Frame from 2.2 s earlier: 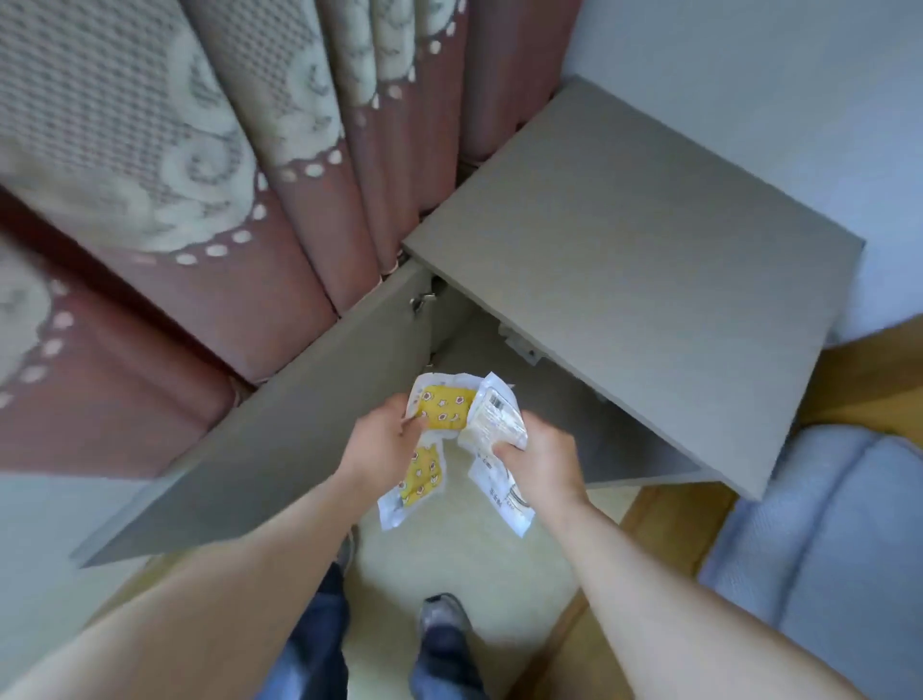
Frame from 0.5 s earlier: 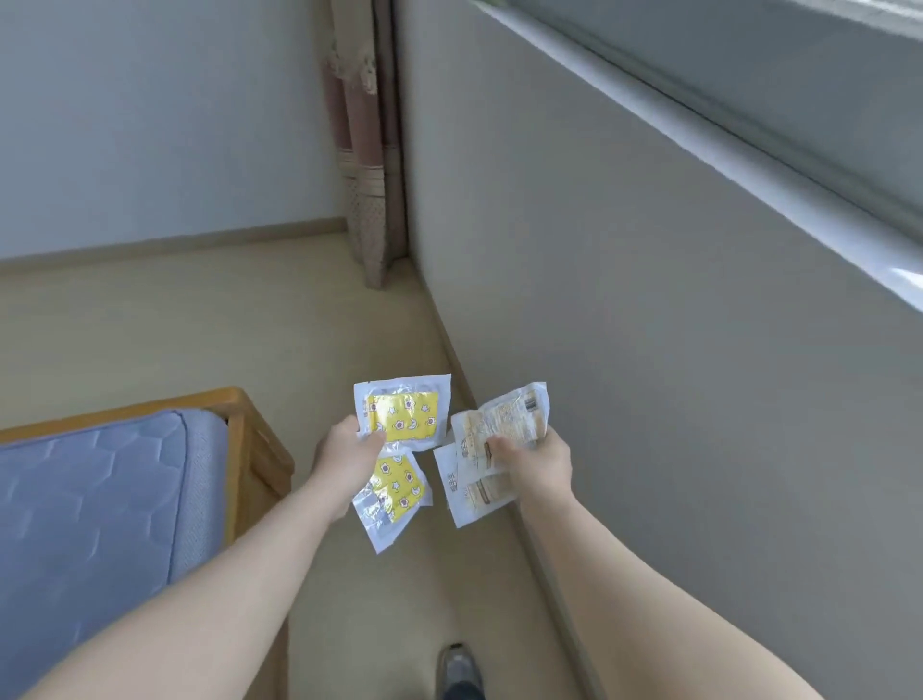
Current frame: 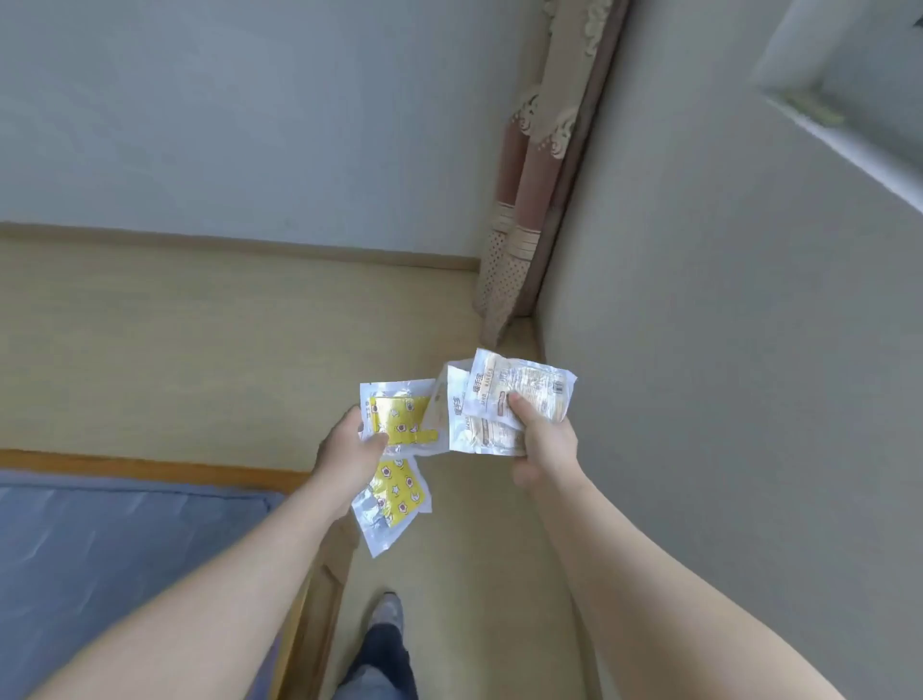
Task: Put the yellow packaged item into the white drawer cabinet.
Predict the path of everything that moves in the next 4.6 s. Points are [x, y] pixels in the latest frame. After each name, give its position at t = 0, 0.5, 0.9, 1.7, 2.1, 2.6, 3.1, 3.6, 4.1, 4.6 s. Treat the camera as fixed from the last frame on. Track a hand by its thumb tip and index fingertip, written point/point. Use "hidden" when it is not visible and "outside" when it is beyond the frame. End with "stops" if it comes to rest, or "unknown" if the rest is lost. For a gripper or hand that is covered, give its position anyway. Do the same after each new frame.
bunch of yellow patterned packets: [398, 450] [363, 247] [350, 178] [45, 114] outside outside outside outside outside hidden
bunch of yellow packets with printed backs: [498, 404] [408, 241] [380, 176] [87, 115] outside outside outside outside outside hidden
left hand: [380, 423]/[383, 414] [362, 231]/[365, 223] [351, 166]/[354, 168] [53, 119]/[40, 107] outside outside outside outside outside unknown
right hand: [501, 394]/[511, 385] [411, 230]/[418, 229] [379, 173]/[380, 165] [81, 114]/[79, 107] outside outside outside outside outside unknown

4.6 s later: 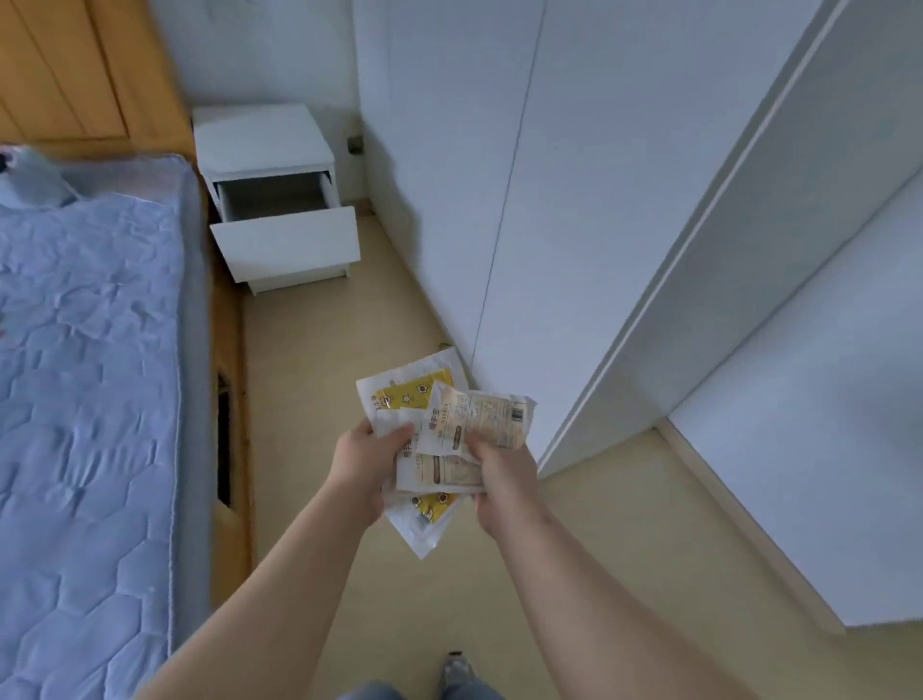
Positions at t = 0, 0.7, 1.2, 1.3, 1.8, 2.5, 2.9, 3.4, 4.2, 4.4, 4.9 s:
bunch of yellow patterned packets: [408, 419] [239, 219] [217, 179] [222, 173] [203, 150] [244, 178] [241, 202] [250, 220] [262, 244] [263, 244] [256, 253]
bunch of yellow packets with printed backs: [464, 436] [281, 211] [267, 136] [257, 123] [230, 127] [283, 145] [286, 170] [278, 191] [282, 200] [282, 201] [272, 222]
left hand: [413, 432]/[411, 426] [225, 199]/[234, 198] [206, 145]/[210, 146] [215, 136]/[221, 137] [194, 116]/[196, 113] [230, 146]/[231, 144] [228, 172]/[229, 167] [247, 198]/[250, 193] [269, 222]/[266, 215] [266, 237]/[264, 223] [257, 210]/[255, 221]
right hand: [465, 440]/[472, 429] [279, 209]/[283, 208] [266, 132]/[271, 137] [256, 117]/[260, 121] [232, 124]/[233, 123] [281, 143]/[282, 142] [287, 165]/[285, 161] [274, 187]/[272, 182] [279, 193]/[278, 189] [280, 195]/[278, 190] [284, 217]/[268, 215]

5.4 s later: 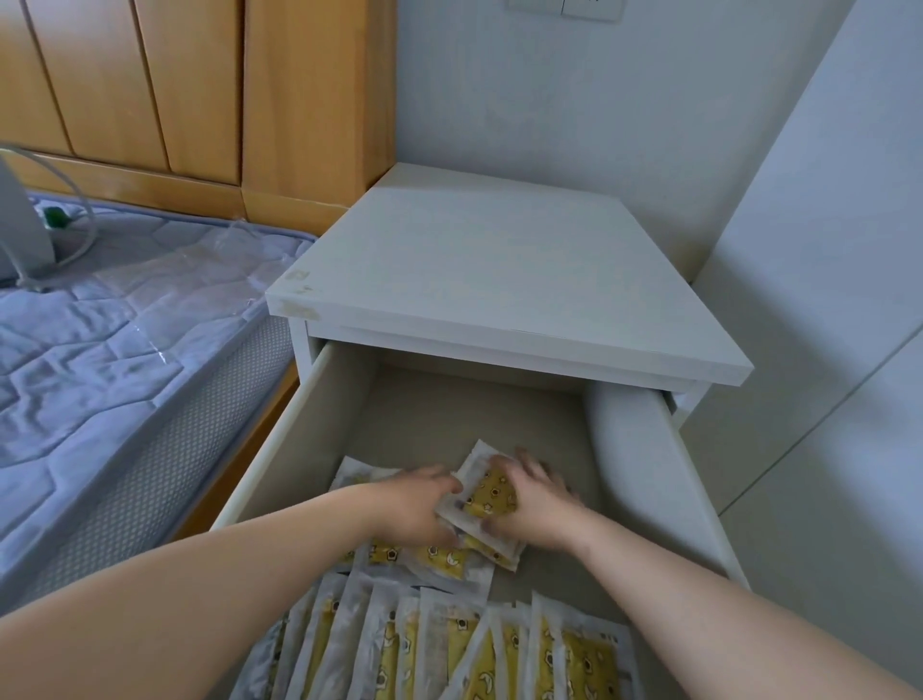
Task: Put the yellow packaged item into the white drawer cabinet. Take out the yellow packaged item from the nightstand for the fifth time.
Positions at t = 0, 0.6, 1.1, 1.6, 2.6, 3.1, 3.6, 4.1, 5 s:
bunch of yellow packets with printed backs: [482, 505] [472, 536] [478, 543] [487, 540] [468, 554] [502, 510] [502, 510] [502, 510] hidden
left hand: [461, 539]/[466, 478] [428, 575]/[451, 491] [440, 570]/[439, 479] [438, 572]/[459, 501] [424, 585]/[438, 480] [445, 546]/[448, 464] [663, 426]/[590, 296] unknown
right hand: [478, 522]/[484, 454] [498, 599]/[490, 501] [493, 494]/[468, 495] [484, 565]/[492, 495] [467, 597]/[464, 509] [480, 554]/[506, 501] [876, 482]/[769, 377] unknown

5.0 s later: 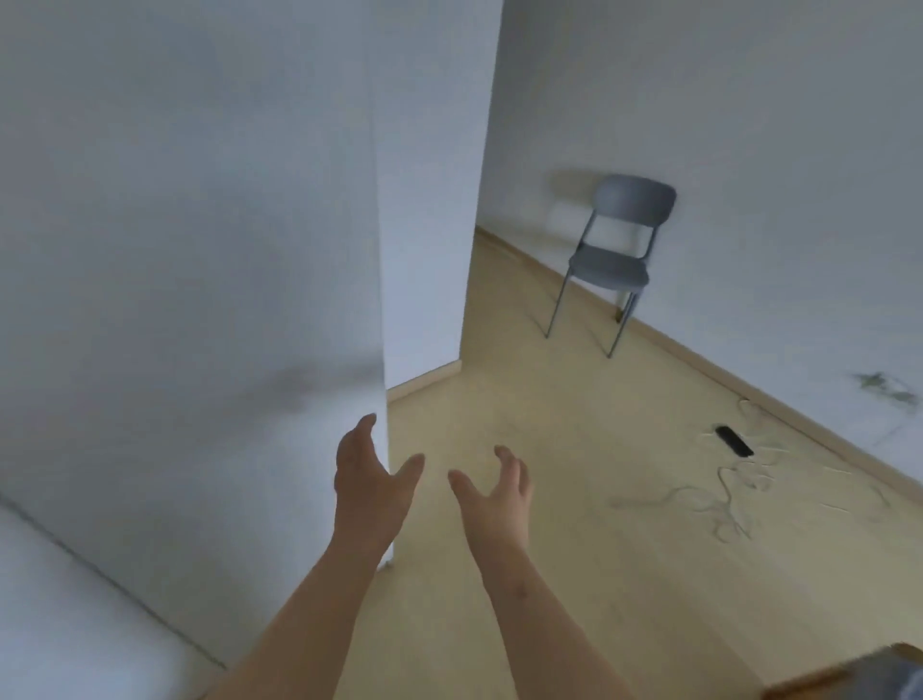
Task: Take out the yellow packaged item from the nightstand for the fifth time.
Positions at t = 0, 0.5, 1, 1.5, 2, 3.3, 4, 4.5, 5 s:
left hand: [425, 444]/[379, 402] [722, 245]/[699, 233] outside outside outside unknown
right hand: [462, 465]/[502, 437] [813, 298]/[842, 299] outside outside outside unknown

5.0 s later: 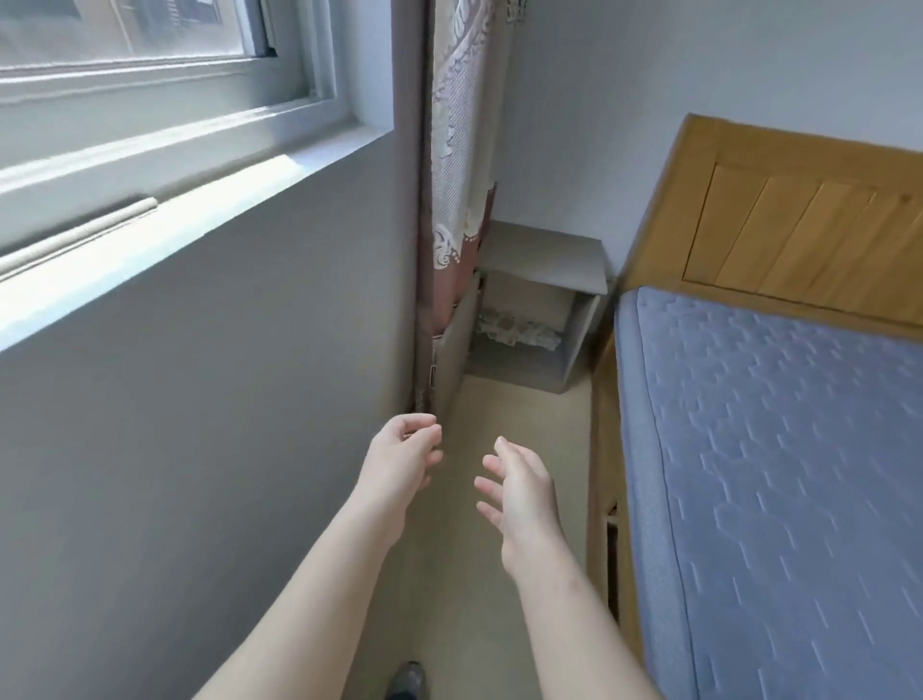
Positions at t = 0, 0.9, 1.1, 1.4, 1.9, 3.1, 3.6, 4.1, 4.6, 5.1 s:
stack of yellow packets with white edges: hidden hidden hidden hidden hidden [526, 331] [526, 336] [525, 340] [521, 354] [518, 358]
left hand: [440, 420]/[445, 408] [543, 239]/[544, 237] [547, 237]/[548, 236] [542, 247]/[541, 246] [513, 325]/[513, 324] [498, 353]/[491, 342] [497, 356]/[489, 343] [499, 355]/[490, 346] [518, 358]/[513, 347] [506, 356]/[502, 349]
right hand: [497, 433]/[490, 434] [575, 242]/[574, 239] [575, 242]/[575, 240] [560, 256]/[558, 255] [531, 322]/[530, 326] [514, 341]/[516, 334] [495, 338]/[501, 320] [525, 349]/[515, 343] [532, 337]/[534, 331] [522, 352]/[525, 341]

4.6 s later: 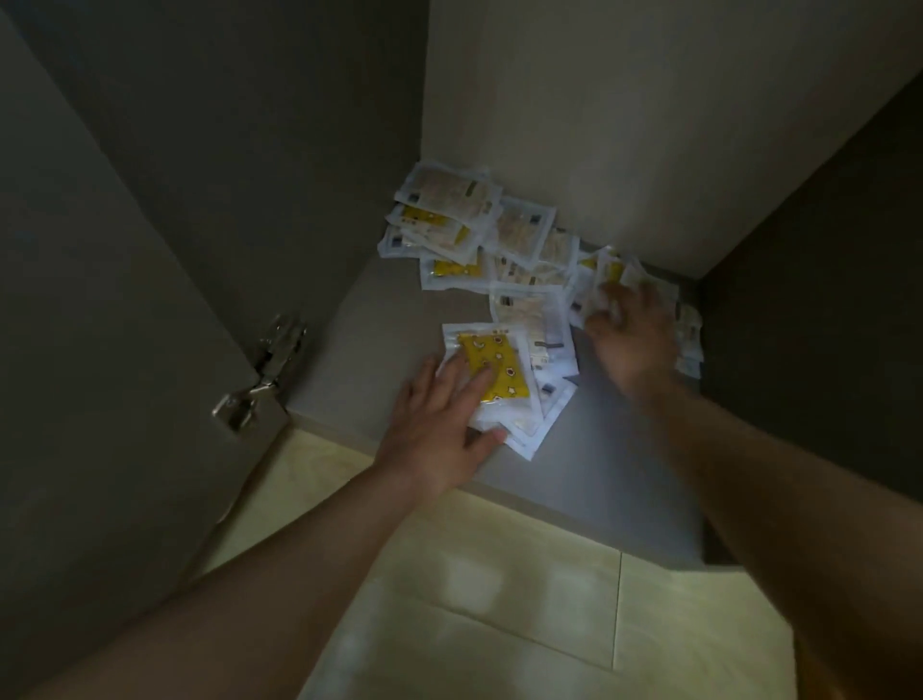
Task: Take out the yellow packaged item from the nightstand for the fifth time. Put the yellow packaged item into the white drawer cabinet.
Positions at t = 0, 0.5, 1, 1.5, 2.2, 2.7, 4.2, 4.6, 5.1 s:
stack of yellow packets with white edges: [522, 404] [506, 410] [531, 428] [534, 444] [530, 413] [515, 400] hidden hidden hidden
left hand: [505, 422]/[493, 357] [456, 400]/[448, 355] [516, 480]/[508, 394] [396, 511]/[473, 459] [464, 423]/[483, 391] [485, 375]/[478, 368] unknown
right hand: [584, 313]/[597, 283] [532, 376]/[552, 322] [543, 433]/[567, 394] [595, 448]/[571, 392] [585, 441]/[593, 383] [625, 423]/[599, 383] unknown

